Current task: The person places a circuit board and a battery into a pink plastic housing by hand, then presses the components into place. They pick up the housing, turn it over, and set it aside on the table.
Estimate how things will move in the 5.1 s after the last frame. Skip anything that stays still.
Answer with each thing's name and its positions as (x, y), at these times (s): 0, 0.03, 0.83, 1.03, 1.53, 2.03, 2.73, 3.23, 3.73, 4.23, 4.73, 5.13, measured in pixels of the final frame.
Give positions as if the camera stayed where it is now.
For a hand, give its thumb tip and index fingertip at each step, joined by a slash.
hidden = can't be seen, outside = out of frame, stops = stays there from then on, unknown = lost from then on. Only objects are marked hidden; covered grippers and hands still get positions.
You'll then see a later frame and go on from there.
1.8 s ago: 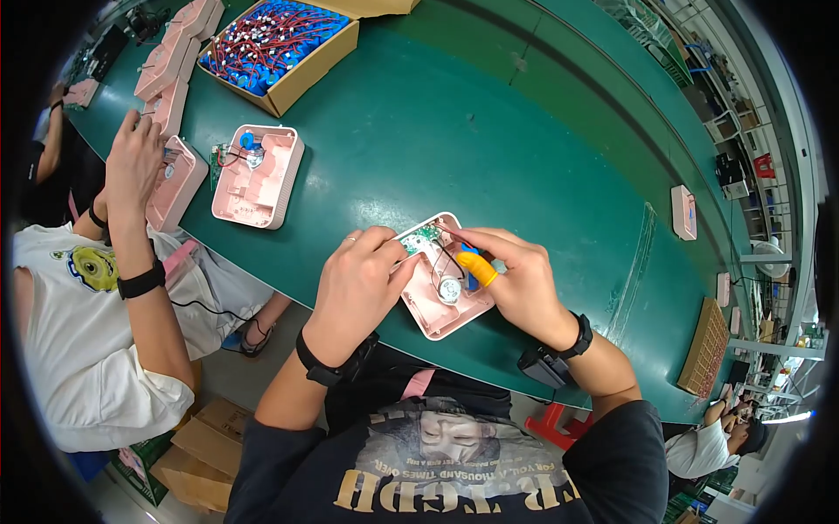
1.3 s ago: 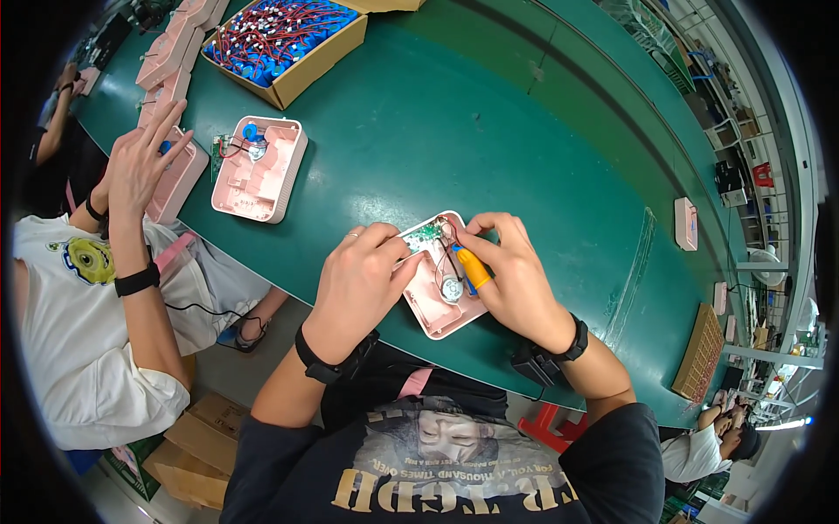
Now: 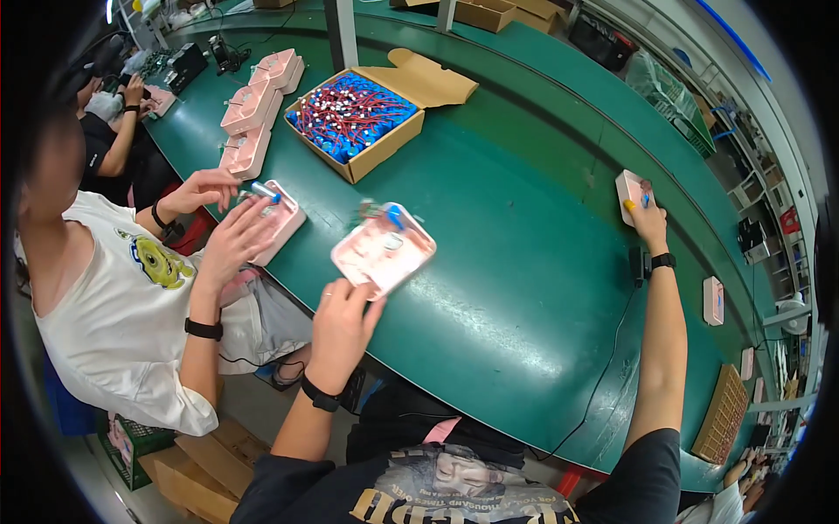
pink plastic housing: (634, 196) (633, 199) (656, 234) stops
pink plastic housing: (384, 252) (393, 257) (456, 301) (456, 301) (456, 301) (466, 309) (474, 336) (476, 339) (469, 326) (472, 326) (472, 322) (467, 316)
blue battery with wires: (645, 199) (644, 201) (662, 227) (662, 227) (662, 227) (662, 227) hidden hidden hidden hidden hidden hidden
green circuit board: (367, 210) (382, 210) (462, 252) (456, 252) (463, 263) (485, 238) (456, 302) (459, 301) (444, 297) stops
blue battery with wires: (395, 217) (407, 223) (491, 273) (520, 255) hidden hidden (513, 260) (513, 260) (497, 277) (492, 311) (487, 321) (475, 295)
left hand: (372, 303)/(362, 290) (381, 305)/(372, 292) (455, 255)/(445, 250) (447, 252)/(438, 258) (454, 257)/(448, 260) (434, 321)/(425, 271) (447, 319)/(448, 292) (447, 323)/(446, 312) (429, 319)/(428, 313) stops
right hand: (620, 203)/(639, 182) (625, 205)/(643, 187) (479, 288)/(480, 260) (511, 273)/(506, 248) (482, 284)/(476, 268) (508, 257)/(508, 247) (482, 313)/(480, 299) (486, 316)/(479, 300) (507, 286)/(494, 268) (481, 315)/(475, 295) (479, 316)/(469, 297) (481, 345)/(479, 303)

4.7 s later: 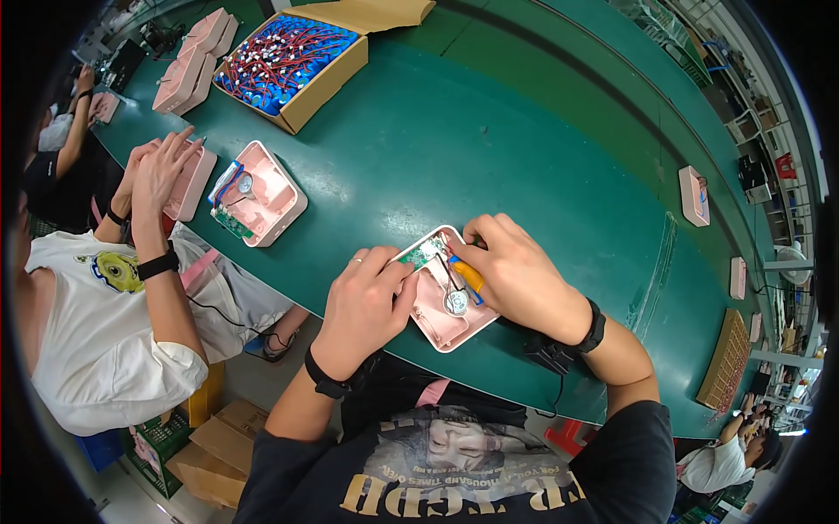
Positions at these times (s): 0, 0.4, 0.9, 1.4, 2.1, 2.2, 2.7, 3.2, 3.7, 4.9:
pink plastic housing: (447, 290) (439, 281) (494, 236) (630, 124) (659, 164) stops
pink plastic housing: (260, 194) (260, 194) (258, 196) (379, 225) (438, 269) (435, 268) (435, 268) (441, 269) (450, 279) (413, 277)
green circuit board: (421, 254) (415, 253) (458, 199) hidden hidden hidden hidden hidden hidden hidden
blue battery with wires: (469, 284) (453, 253) (503, 204) (641, 128) (666, 156) (666, 156) (666, 156) (666, 156) (666, 156) hidden
green circuit board: (232, 224) (232, 224) (231, 226) (344, 202) (432, 219) (434, 217) (434, 227) (460, 187) (422, 241) (385, 239)
blue battery with wires: (225, 182) (225, 182) (224, 188) (396, 184) (489, 233) (508, 224) (483, 194) stops
left hand: (409, 277)/(406, 271) (412, 278)/(404, 277) (307, 233)/(281, 222) (367, 273)/(345, 251) (422, 229)/(414, 209) (425, 226)/(417, 214) (414, 222)/(415, 232) (408, 276)/(392, 225) (425, 260)/(420, 217) (392, 257)/(385, 247)
right hand: (466, 272)/(453, 250) (471, 306)/(465, 257) (489, 266)/(507, 198) (619, 130)/(648, 127) (493, 216)/(493, 214) (511, 206)/(509, 205) (473, 237)/(463, 220) (482, 218)/(480, 205) (457, 246)/(453, 231) (423, 246)/(415, 232)

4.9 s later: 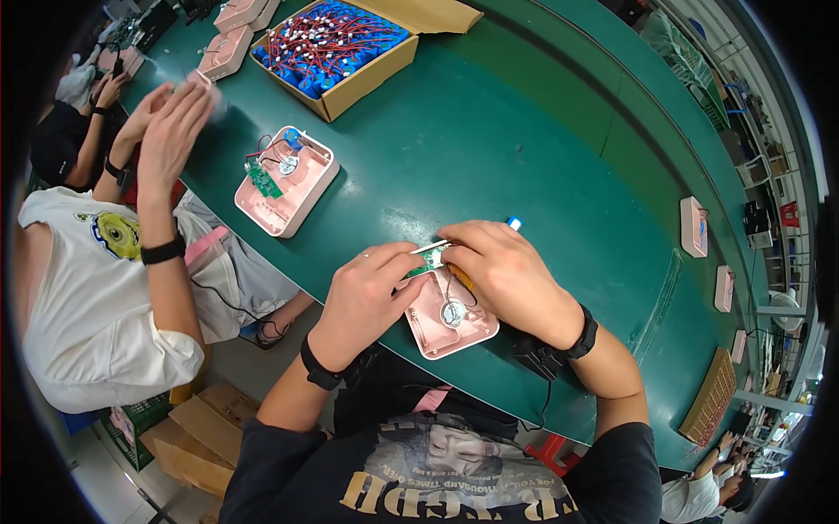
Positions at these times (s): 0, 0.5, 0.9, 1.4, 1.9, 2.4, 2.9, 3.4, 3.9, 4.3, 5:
pink plastic housing: (450, 305) (446, 303) (445, 298) (437, 285) (431, 283) (421, 280) (418, 280) (422, 276) (620, 149) (644, 167) (670, 185)
pink plastic housing: (287, 182) (287, 182) (287, 182) (287, 182) (287, 182) (287, 182) (287, 182) (287, 182) (279, 176) (295, 177) (431, 243)
green circuit board: (426, 262) (428, 258) (423, 259) (406, 251) (408, 249) (408, 248) (408, 246) (407, 249) hidden hidden hidden
blue battery with wires: (513, 224) (513, 224) (513, 224) (482, 254) (460, 244) (448, 267) (449, 275) (451, 261) (630, 152) (654, 172) (677, 188)
green circuit board: (264, 181) (264, 181) (264, 181) (264, 181) (264, 181) (264, 181) (264, 181) (264, 181) (256, 175) (273, 176) (429, 220)
blue battery with wires: (292, 139) (292, 139) (292, 139) (292, 139) (292, 139) (292, 139) (292, 139) (292, 139) (280, 137) (298, 138) (486, 238)
left hand: (423, 277)/(417, 266) (421, 278)/(418, 267) (416, 277)/(411, 270) (397, 271)/(390, 267) (400, 269)/(392, 264) (400, 266)/(392, 264) (401, 266)/(393, 263) (402, 269)/(395, 262) (283, 233)/(269, 209) (298, 234)/(287, 220) (414, 234)/(411, 217)
right hand: (457, 271)/(451, 256) (464, 272)/(455, 260) (464, 269)/(448, 253) (482, 268)/(474, 240) (447, 258)/(450, 226) (448, 269)/(441, 247) (460, 275)/(442, 250) (430, 326)/(447, 251) (605, 164)/(633, 139) (638, 166)/(661, 156) (468, 252)/(461, 225)

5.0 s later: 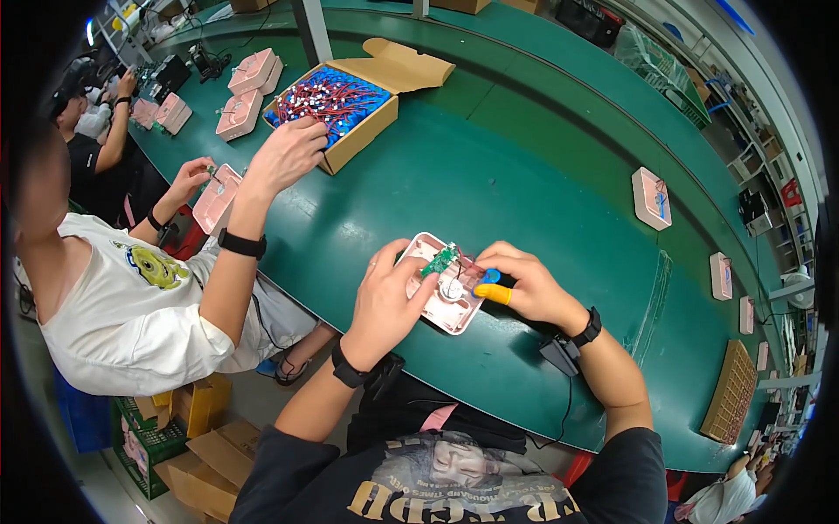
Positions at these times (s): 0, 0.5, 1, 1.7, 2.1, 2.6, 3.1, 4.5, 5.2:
pink plastic housing: (442, 284) (448, 283) (447, 281) (461, 313) (463, 320) (469, 321) (459, 313) (441, 284) (442, 289)
green circuit board: (438, 263) (448, 263) (455, 253) (449, 275) (451, 281) (454, 281) (442, 277) (413, 255) (419, 263)
blue battery with wires: (489, 276) (510, 238) (510, 238) (510, 238) (510, 238) (510, 238) (506, 240) (460, 243) (470, 247)
left hand: (426, 277)/(421, 261) (427, 263)/(430, 260) (416, 282)/(409, 252) (435, 296)/(435, 266) (439, 300)/(441, 278) (440, 302)/(445, 292) (429, 298)/(427, 292) (408, 279)/(403, 275) (414, 288)/(409, 284)
right hand: (476, 291)/(469, 266) (487, 263)/(479, 244) (483, 277)/(477, 262) (479, 288)/(473, 274) (482, 296)/(474, 282) (488, 294)/(477, 283) (498, 274)/(489, 261) (492, 259)/(487, 246) (457, 301)/(453, 278)

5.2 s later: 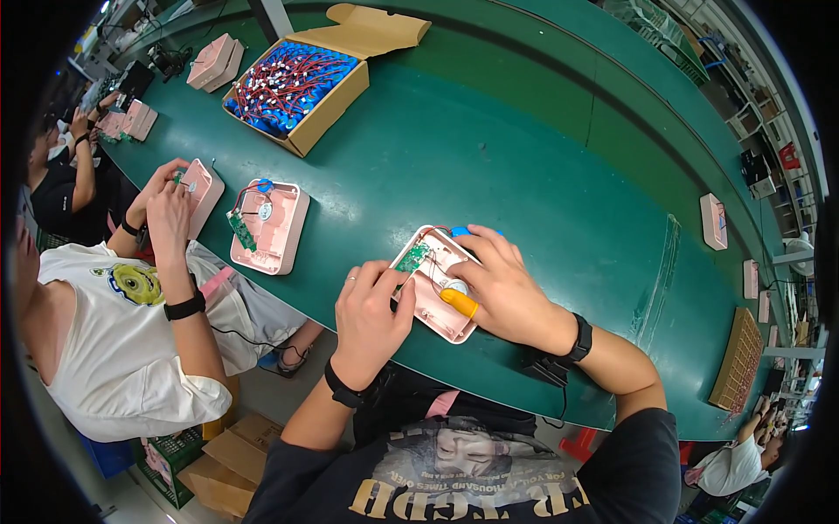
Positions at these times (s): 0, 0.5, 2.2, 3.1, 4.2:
pink plastic housing: (440, 284) (453, 295) hidden (457, 305) (444, 315)
green circuit board: (412, 259) (418, 270) hidden (433, 275) (433, 271)
blue battery with wires: (469, 232) (468, 238) (474, 292) (467, 282) (461, 278)
right hand: (458, 295)/(452, 269) (473, 281)/(458, 254) (466, 297)/(465, 280) (482, 305)/(470, 272) (482, 330)/(478, 252)

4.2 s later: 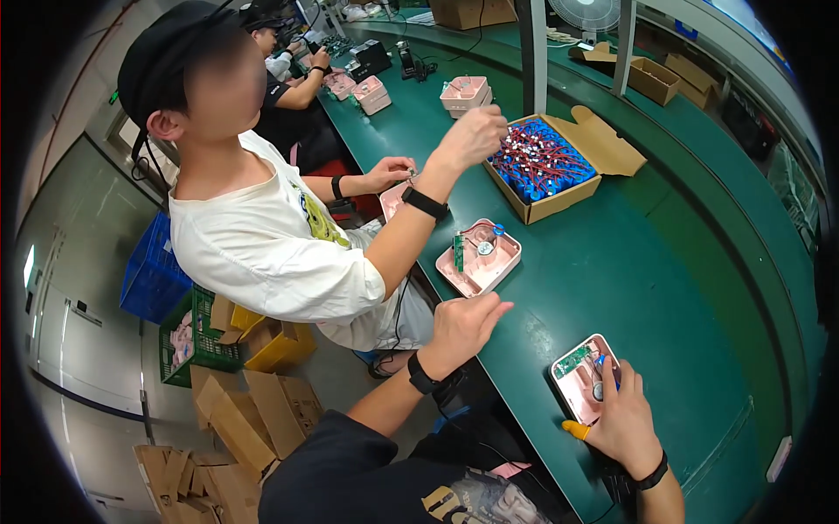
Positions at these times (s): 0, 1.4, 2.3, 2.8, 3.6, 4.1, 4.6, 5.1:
pink plastic housing: (586, 383) (747, 314) (766, 339) stops
pink plastic housing: (478, 259) (538, 306) (578, 356) (578, 356) (578, 381) (578, 381) (581, 379) (577, 386)
blue battery with wires: (604, 365) (755, 320) (770, 344) (770, 344) (770, 344) (770, 344) (770, 344) hidden
green circuit board: (459, 252) (520, 288) (568, 316) (583, 333) (576, 342) (573, 347) (577, 343) (581, 357)
blue battery with wires: (498, 231) (570, 293) (629, 324) stops
left hand: (505, 305)/(489, 312) (512, 346)/(538, 335) (555, 316)/(552, 315) (568, 328)/(569, 316) (561, 355)/(570, 328) (563, 357)/(571, 336) (561, 356)/(569, 346) (565, 364)/(566, 359)
right hand: (578, 423)/(610, 362) (735, 315)/(756, 311) (612, 338)/(612, 312) (592, 356)/(594, 338) (591, 362)/(593, 349) (587, 364)/(587, 354) (592, 361)/(588, 349) (610, 361)/(601, 347)

